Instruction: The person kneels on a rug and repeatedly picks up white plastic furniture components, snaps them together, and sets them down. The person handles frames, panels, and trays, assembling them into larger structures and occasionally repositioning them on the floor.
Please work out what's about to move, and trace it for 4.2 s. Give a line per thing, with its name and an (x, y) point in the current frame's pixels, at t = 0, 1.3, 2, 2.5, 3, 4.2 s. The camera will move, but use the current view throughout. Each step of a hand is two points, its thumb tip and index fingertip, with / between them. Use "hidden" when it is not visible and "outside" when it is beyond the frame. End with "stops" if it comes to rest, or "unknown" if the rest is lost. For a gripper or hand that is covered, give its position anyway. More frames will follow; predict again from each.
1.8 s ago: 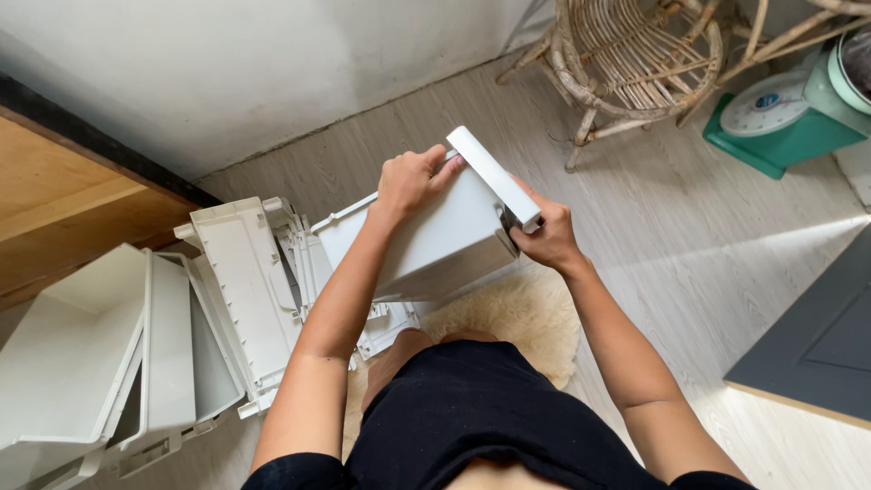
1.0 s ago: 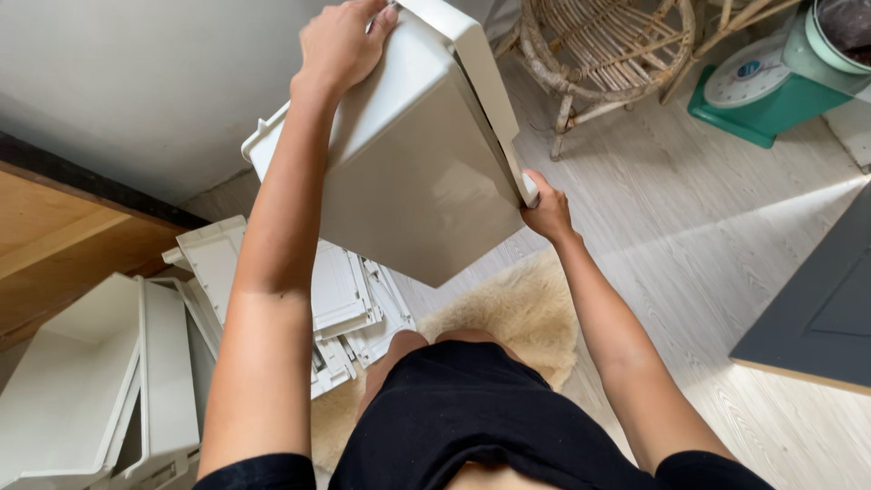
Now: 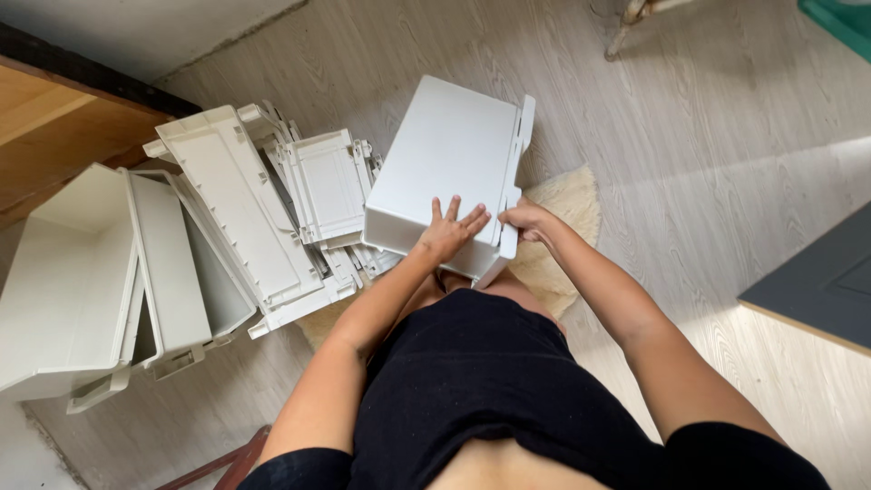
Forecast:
white plastic drawer bin: (442, 166) (636, 151) (590, 191) (577, 163) stops
white drawer front panel: (514, 184) (611, 252) (604, 239) (626, 174) (647, 174) (647, 174)
nested large white drawer bins: (84, 283) (84, 283) (84, 283) (84, 283) (84, 283) (16, 315)
left hand: (449, 233)/(485, 210) (577, 212)/(572, 192) (576, 246)/(575, 217) (531, 252)/(558, 223) (406, 227)/(406, 199) (148, 333)/(136, 325)
right hand: (499, 222)/(495, 211) (649, 293)/(639, 286) (658, 252)/(660, 255) (680, 182)/(701, 162) (440, 188)/(445, 164) (221, 218)/(226, 212)

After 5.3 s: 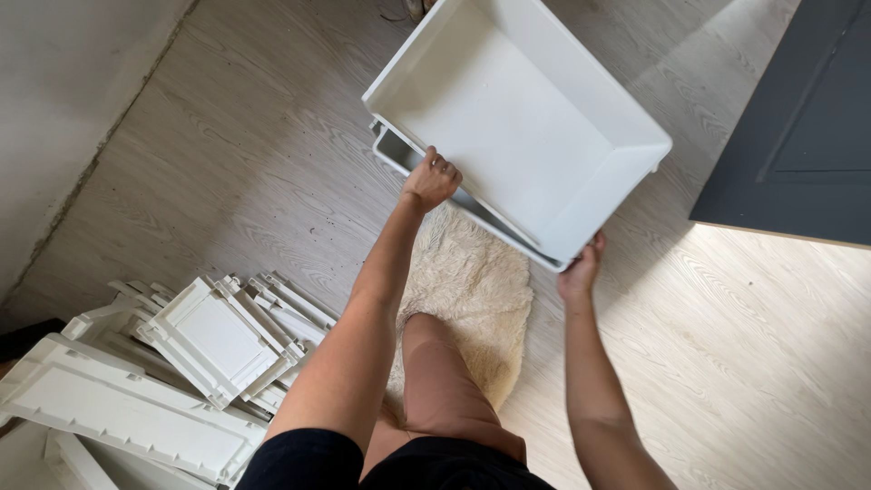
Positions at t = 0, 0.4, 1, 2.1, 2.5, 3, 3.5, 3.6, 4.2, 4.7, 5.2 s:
nested large white drawer bins: (514, 129) (480, 114) stops
long white drawer front panel: (129, 415) (129, 415) (129, 415) (131, 449) outside outside outside outside outside outside outside
small white side panel: (214, 338) (214, 338) (214, 338) (214, 338) (214, 338) (214, 338) (202, 348) (194, 349) (171, 314) stops
small white side panel: (242, 339) (242, 339) (242, 339) (242, 339) (242, 339) (242, 339) (228, 352) (230, 355) (252, 372) (209, 409) (209, 409)
left hand: (444, 184)/(451, 170) (365, 247)/(388, 215) (193, 476)/(161, 457) (171, 489)/(161, 485) outside outside outside outside/(200, 486) (189, 461)/(154, 457) outside outside
right hand: (583, 237)/(591, 221) (598, 223)/(620, 214) (162, 346)/(119, 316) (241, 364)/(246, 360) (224, 371)/(229, 367) (224, 369)/(232, 351) (236, 361)/(232, 344) (240, 358)/(237, 343) (266, 366)/(265, 349) (183, 451)/(173, 421) outside

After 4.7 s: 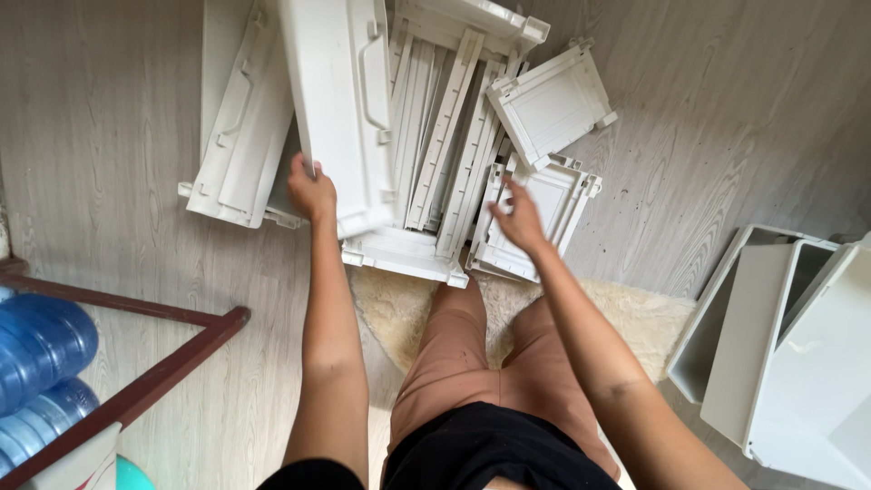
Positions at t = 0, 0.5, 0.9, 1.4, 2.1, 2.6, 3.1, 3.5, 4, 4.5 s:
long white drawer front panel: (343, 106) (314, 132) (247, 97) stops
small white side panel: (551, 105) (551, 105) (551, 105) (551, 105) (551, 105) (551, 105) (551, 105) (551, 105) (551, 105) (584, 79)
small white side panel: (542, 218) (542, 218) (542, 218) (542, 218) (512, 232) (565, 217) (523, 217) (511, 221) stops
narrow white plastic rail: (444, 129) (444, 129) (444, 129) (444, 129) (444, 129) (444, 129) (442, 81) (536, 124) (679, 199) (618, 218)
left hand: (324, 168)/(309, 157) (267, 198)/(266, 175) (341, 183)/(335, 151) (467, 252)/(469, 229) (493, 244)/(482, 228) (437, 173)/(412, 145) (435, 161)/(421, 142) (521, 220)/(536, 205) (578, 233)/(598, 210) (555, 136)/(562, 131)
right hand: (488, 206)/(504, 178) (352, 214)/(357, 206) (499, 223)/(504, 206) (577, 188)/(605, 164) (564, 209)/(575, 179) (621, 208)/(641, 184) (572, 200)/(593, 176) (544, 203)/(561, 147) (639, 198)/(657, 184) (603, 199)/(607, 198)

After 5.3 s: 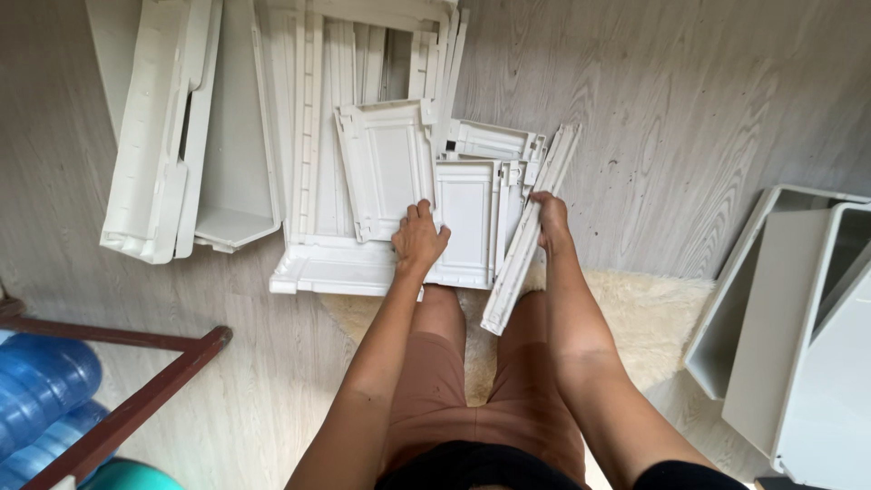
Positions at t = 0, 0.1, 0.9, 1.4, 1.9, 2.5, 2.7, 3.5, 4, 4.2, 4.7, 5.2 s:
small white side panel: (388, 169) (385, 163) (375, 183) stops
small white side panel: (463, 225) (463, 225) (513, 237) outside outside outside outside outside (678, 0) (678, 19) outside (614, 50)
narrow white plastic rail: (531, 229) (529, 222) (704, 339) outside hidden outside outside outside outside outside (768, 466) (658, 216)
left hand: (445, 230)/(424, 204) (444, 222)/(417, 196) (485, 237)/(493, 224) (751, 394)/(740, 412) (524, 424)/(552, 141) (463, 272)/(471, 137) (430, 285)/(459, 200) (505, 296)/(535, 243) (520, 227)/(528, 169) (532, 249)/(542, 216) (533, 201)/(565, 173) (487, 185)/(484, 138)
right hand: (536, 191)/(529, 193) (531, 193)/(524, 197) (673, 258)/(666, 246) outside outside outside/(652, 441) outside/(633, 425) outside/(727, 474) outside/(710, 451) outside/(705, 432) (661, 420)/(721, 349) (652, 245)/(670, 201)

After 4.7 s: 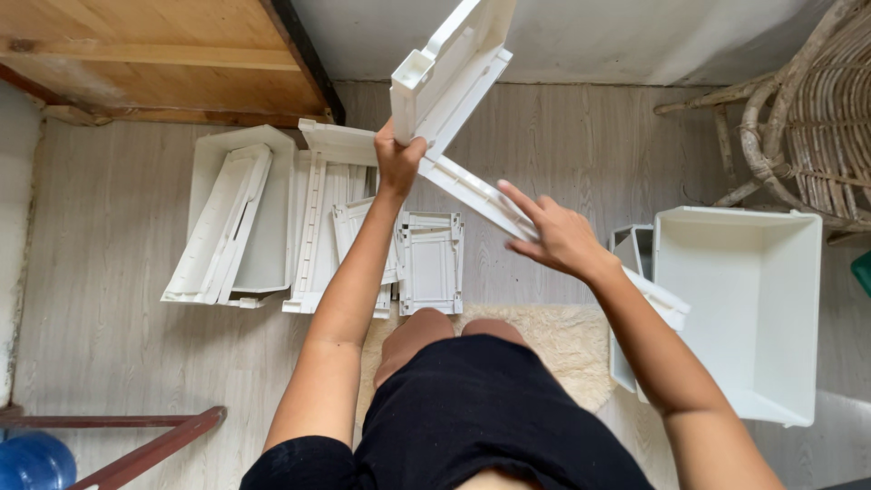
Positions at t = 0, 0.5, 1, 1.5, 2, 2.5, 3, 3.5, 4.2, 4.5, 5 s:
small white side panel: (357, 238) (357, 238) (357, 238) (350, 240) (316, 237) (328, 240) (327, 245) (350, 250) (354, 246) (344, 227) (349, 237)
small white side panel: (452, 71) (479, 139) (455, 163) stops
narrow white plastic rail: (551, 238) (544, 227) (521, 214) stops
left hand: (419, 143)/(426, 130) (430, 216)/(424, 191) (394, 264)/(389, 251) (387, 264)/(372, 248) (326, 265)/(317, 249) (352, 266)/(347, 251) (351, 271)/(347, 258) (376, 275)/(376, 260) (383, 272)/(387, 259) (358, 263)/(362, 248) (365, 293)/(367, 259)
right hand: (512, 247)/(506, 187) (547, 249)/(547, 220) (536, 229)/(528, 204) (433, 250)/(429, 243) (389, 255)/(372, 253) (376, 252)/(371, 252) (372, 258)/(372, 254) (431, 253)/(424, 245) (455, 247)/(453, 246) (388, 237)/(405, 226) (382, 235)/(406, 218)

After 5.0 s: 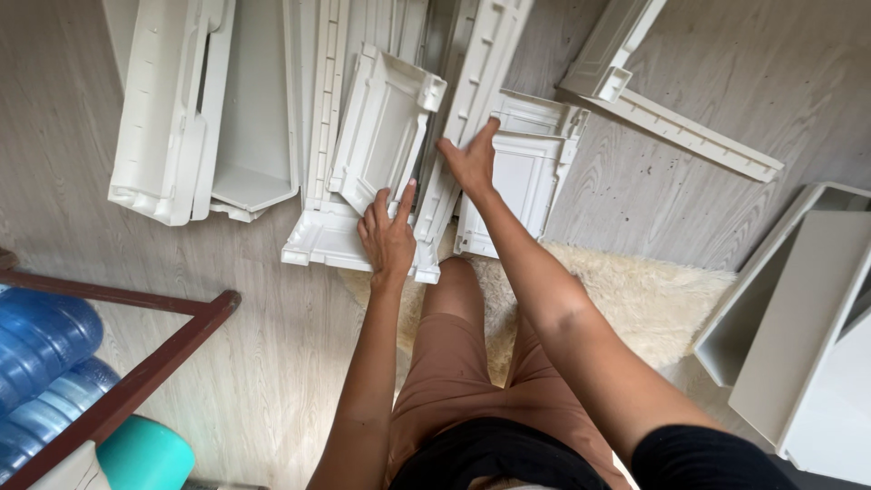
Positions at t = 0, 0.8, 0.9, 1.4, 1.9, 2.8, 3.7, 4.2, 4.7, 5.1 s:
small white side panel: (386, 133) (416, 158) stops
small white side panel: (615, 48) (615, 48) (615, 48) (709, 10) (818, 72) outside (566, 355) (538, 447) (554, 358) (546, 242)
narrow white plastic rail: (694, 135) (694, 135) (694, 135) (682, 163) (615, 329) (665, 392) (720, 360) (679, 455) (719, 427) outside
wide white ribbed plastic rail: (470, 102) (727, 185) (733, 189) (812, 195) outside outside outside outside outside outside
left hand: (400, 227)/(410, 185) (573, 72)/(553, 19) (596, 29)/outside (569, 71)/(595, 33) (606, 74)/(705, 13) (673, 119)/outside (741, 189)/(724, 229) (720, 324)/(667, 372) (680, 215)/(701, 259) (547, 38)/(634, 50)
right hand: (439, 143)/(483, 115) (686, 188)/(751, 168) (691, 193)/(758, 174) (750, 216)/(840, 190) outside outside (766, 373)/(866, 359) (712, 461)/(796, 432) (737, 416)/(844, 385) (846, 365)/outside

